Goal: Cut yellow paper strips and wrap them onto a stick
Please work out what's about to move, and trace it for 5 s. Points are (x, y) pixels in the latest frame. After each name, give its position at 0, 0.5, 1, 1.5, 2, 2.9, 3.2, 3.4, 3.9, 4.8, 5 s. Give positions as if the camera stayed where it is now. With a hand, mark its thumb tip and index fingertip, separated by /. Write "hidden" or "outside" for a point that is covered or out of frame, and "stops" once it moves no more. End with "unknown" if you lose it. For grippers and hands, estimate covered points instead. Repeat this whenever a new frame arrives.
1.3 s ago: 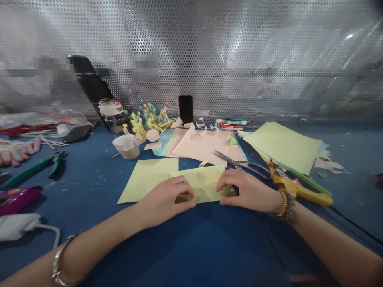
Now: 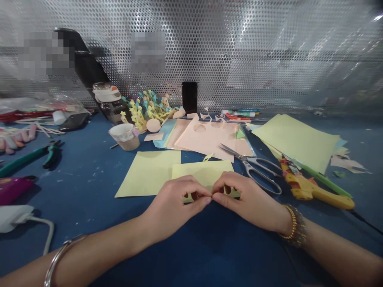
left hand: (208, 198)/(213, 200) (192, 182)/(190, 194) (194, 196)/(190, 195) (187, 187)/(191, 189) (187, 188)/(191, 189) (183, 211)/(202, 199) (201, 234)/(211, 216) (208, 238)/(220, 209) (208, 244)/(220, 209) stops
right hand: (213, 195)/(216, 198) (221, 187)/(222, 191) (226, 196)/(226, 193) (227, 185)/(229, 192) (233, 175)/(239, 179) (226, 194)/(224, 193) (223, 188)/(225, 192) (223, 187)/(226, 191) (224, 187)/(226, 191) (229, 184)/(236, 193) (229, 185)/(236, 193)

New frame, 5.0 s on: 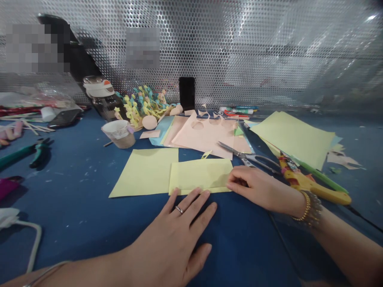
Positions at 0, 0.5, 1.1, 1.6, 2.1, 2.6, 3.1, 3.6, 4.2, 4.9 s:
yellow paper sheet with folded edge: (201, 176) (201, 176) (203, 176) (203, 175) (203, 175) (203, 176) (204, 176) (203, 176) (202, 176) (199, 138)
left hand: (207, 244)/(221, 209) (208, 245)/(219, 208) (205, 246)/(217, 209) (208, 245)/(217, 205) (209, 246)/(216, 205) (205, 245)/(213, 205) (202, 242)/(213, 206) (186, 244)/(192, 204) (183, 181)/(182, 166) (184, 140)/(184, 144)
right hand: (227, 183)/(235, 191) (228, 183)/(234, 191) (227, 218)/(213, 208) (221, 215)/(210, 196) (220, 212)/(210, 194) (221, 214)/(209, 195) (222, 213)/(210, 195) (238, 211)/(227, 194) (243, 202)/(234, 196) (237, 125)/(235, 118)

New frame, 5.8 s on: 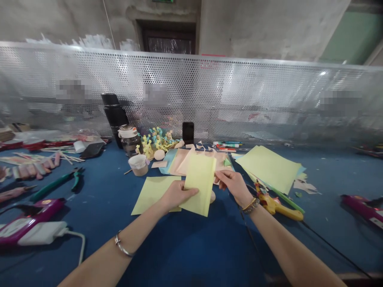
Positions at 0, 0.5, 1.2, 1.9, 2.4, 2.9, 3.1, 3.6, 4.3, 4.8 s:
yellow paper sheet with folded edge: (199, 184) (200, 192) (199, 204) (200, 203) (199, 203) (198, 205) (195, 208) (192, 179) (196, 185) (199, 186)
left hand: (199, 190)/(195, 194) (197, 198)/(196, 196) (188, 192)/(188, 189) (189, 210)/(186, 215) (188, 208)/(186, 214) (191, 202)/(189, 188) (193, 204)/(187, 195) (192, 181)/(194, 185) (199, 183)/(197, 181) (201, 188)/(199, 184)
right hand: (215, 172)/(216, 182) (217, 174)/(218, 168) (225, 197)/(221, 197) (219, 213)/(222, 217) (219, 213)/(222, 217) (219, 217)/(222, 218) (219, 207)/(221, 209) (212, 176)/(213, 176) (212, 172)/(212, 176) (217, 168)/(216, 172)

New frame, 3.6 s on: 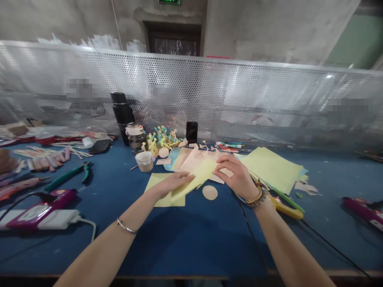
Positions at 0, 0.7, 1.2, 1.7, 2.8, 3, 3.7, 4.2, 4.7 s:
yellow paper sheet with folded edge: (196, 175) (200, 180) (202, 181) (196, 190) (200, 213) (200, 213) (200, 215) (197, 214) (185, 195)
left hand: (197, 176)/(198, 181) (202, 178)/(200, 177) (205, 183)/(202, 180) (188, 161)/(183, 152) (199, 179)/(182, 182) (200, 178)/(188, 184) (199, 175)/(191, 187) (199, 183)/(184, 186) (184, 166)/(180, 172)
right hand: (215, 171)/(216, 172) (215, 168)/(215, 173) (220, 165)/(219, 169) (205, 184)/(209, 189) (200, 191)/(205, 196) (200, 191)/(205, 196) (199, 192)/(204, 196) (199, 193)/(202, 196) (201, 196)/(205, 199)

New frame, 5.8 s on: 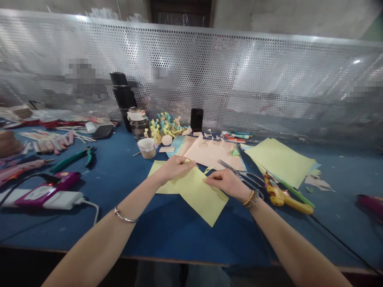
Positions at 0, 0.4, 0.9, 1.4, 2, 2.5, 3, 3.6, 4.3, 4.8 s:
yellow paper sheet with folded edge: (200, 193) (200, 160) (194, 151) (209, 166) (207, 164) (213, 170) (202, 155) (195, 152) (190, 149) (194, 150)
silver scissors: (239, 175) (239, 175) (239, 175) (239, 175) (239, 175) (239, 175) (239, 175) (238, 174) (243, 153) (219, 153)
left hand: (198, 164)/(196, 171) (173, 137)/(185, 144) (200, 162)/(198, 164) (208, 177)/(203, 183) (206, 175)/(201, 181) (208, 180)/(199, 189) (202, 167)/(200, 172) (197, 165)/(195, 169) (193, 161)/(192, 165) (199, 162)/(197, 168)
right hand: (204, 181)/(205, 187) (214, 166)/(212, 171) (208, 172)/(207, 178) (216, 162)/(214, 164) (212, 169)/(214, 162) (229, 154)/(227, 158) (209, 177)/(207, 173) (251, 187)/(247, 180) (247, 165)/(241, 166) (206, 162)/(215, 160)

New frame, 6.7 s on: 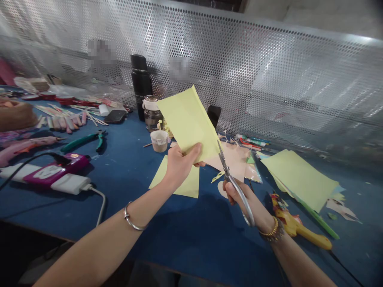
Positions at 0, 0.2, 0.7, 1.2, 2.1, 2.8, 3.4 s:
right hand: (224, 183)/(229, 195) (226, 183)/(226, 194) (228, 182)/(223, 192) (227, 182)/(222, 192) (227, 182)/(231, 196) stops

